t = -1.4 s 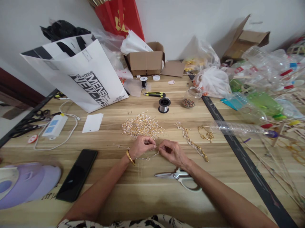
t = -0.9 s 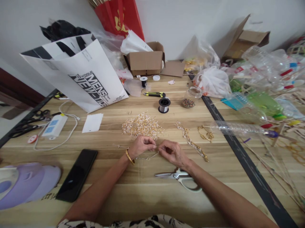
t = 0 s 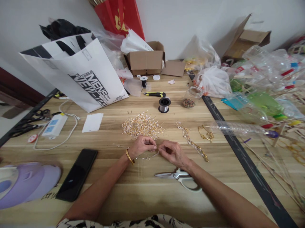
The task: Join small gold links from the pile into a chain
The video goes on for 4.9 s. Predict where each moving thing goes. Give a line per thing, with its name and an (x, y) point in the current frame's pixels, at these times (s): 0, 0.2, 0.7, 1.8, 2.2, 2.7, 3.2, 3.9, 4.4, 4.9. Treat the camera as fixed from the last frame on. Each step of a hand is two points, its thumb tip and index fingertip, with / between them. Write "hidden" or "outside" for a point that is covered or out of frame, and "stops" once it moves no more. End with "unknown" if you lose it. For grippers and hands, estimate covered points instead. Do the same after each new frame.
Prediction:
left hand: (159, 149)/(157, 148) (159, 149)/(156, 148) (159, 149)/(157, 148) (158, 147)/(157, 149) (158, 145)/(156, 147) (160, 146)/(159, 148) (158, 153)/(160, 152) (159, 155)/(158, 154) (160, 153)/(157, 155) (159, 151)/(157, 153)

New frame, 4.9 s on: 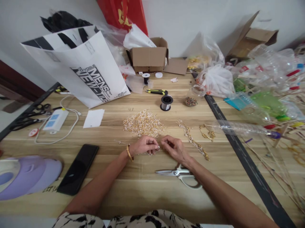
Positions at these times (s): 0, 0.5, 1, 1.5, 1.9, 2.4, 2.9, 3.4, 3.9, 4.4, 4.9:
right hand: (162, 143)/(162, 146) (162, 143)/(162, 146) (162, 143)/(162, 146) (162, 143)/(162, 147) (162, 143)/(162, 146) (162, 143)/(162, 147) (162, 143)/(162, 146) (160, 146)/(160, 148) (160, 148)/(160, 150) (159, 148)/(162, 152) (160, 146)/(160, 148)

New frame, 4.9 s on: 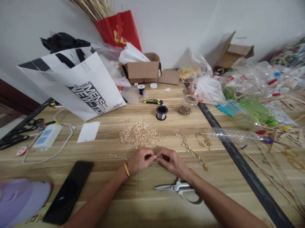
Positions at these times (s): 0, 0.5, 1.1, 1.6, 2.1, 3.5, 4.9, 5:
thin partly assembled gold link chain: (152, 164) (153, 163) (152, 163) (151, 164) (151, 165) (143, 169) (145, 168) (146, 168)
left hand: (156, 156)/(152, 162) (156, 155)/(153, 161) (155, 155)/(152, 160) (155, 155)/(153, 158) (155, 156)/(153, 159) (135, 148)/(136, 149) (142, 149)/(143, 151) (144, 150)/(144, 151)

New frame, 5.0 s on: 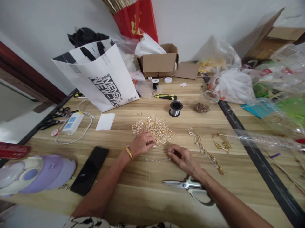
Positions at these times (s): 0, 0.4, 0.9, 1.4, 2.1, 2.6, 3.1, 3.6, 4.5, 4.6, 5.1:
left hand: (155, 144)/(155, 145) (159, 148)/(158, 148) (160, 149)/(158, 149) (161, 148)/(159, 150) (161, 147)/(159, 150) (161, 147)/(159, 150) (161, 148)/(159, 150) (161, 149)/(159, 150) (160, 148)/(160, 149) (160, 148)/(160, 149) (163, 151)/(163, 152)

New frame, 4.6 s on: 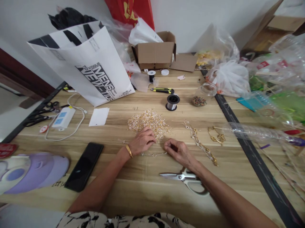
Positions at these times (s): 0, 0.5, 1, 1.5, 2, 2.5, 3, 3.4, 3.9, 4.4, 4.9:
left hand: (156, 142)/(156, 144) (160, 146)/(160, 146) (161, 146)/(161, 147) (161, 146)/(161, 148) (153, 140)/(152, 143) (152, 141)/(151, 143) (153, 139)/(152, 141) (154, 143)/(154, 145) (154, 144)/(154, 145) (154, 143)/(153, 146) (153, 141)/(152, 144)

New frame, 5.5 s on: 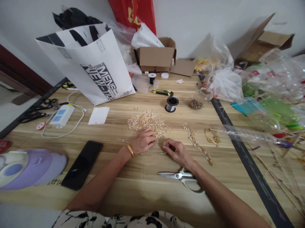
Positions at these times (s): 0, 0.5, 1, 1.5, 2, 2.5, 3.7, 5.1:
left hand: (156, 143)/(155, 144) (157, 143)/(156, 145) (159, 140)/(158, 142) (165, 142)/(161, 144) (164, 141)/(161, 143) (165, 142)/(162, 144) (165, 142)/(162, 144) (166, 143)/(162, 146)

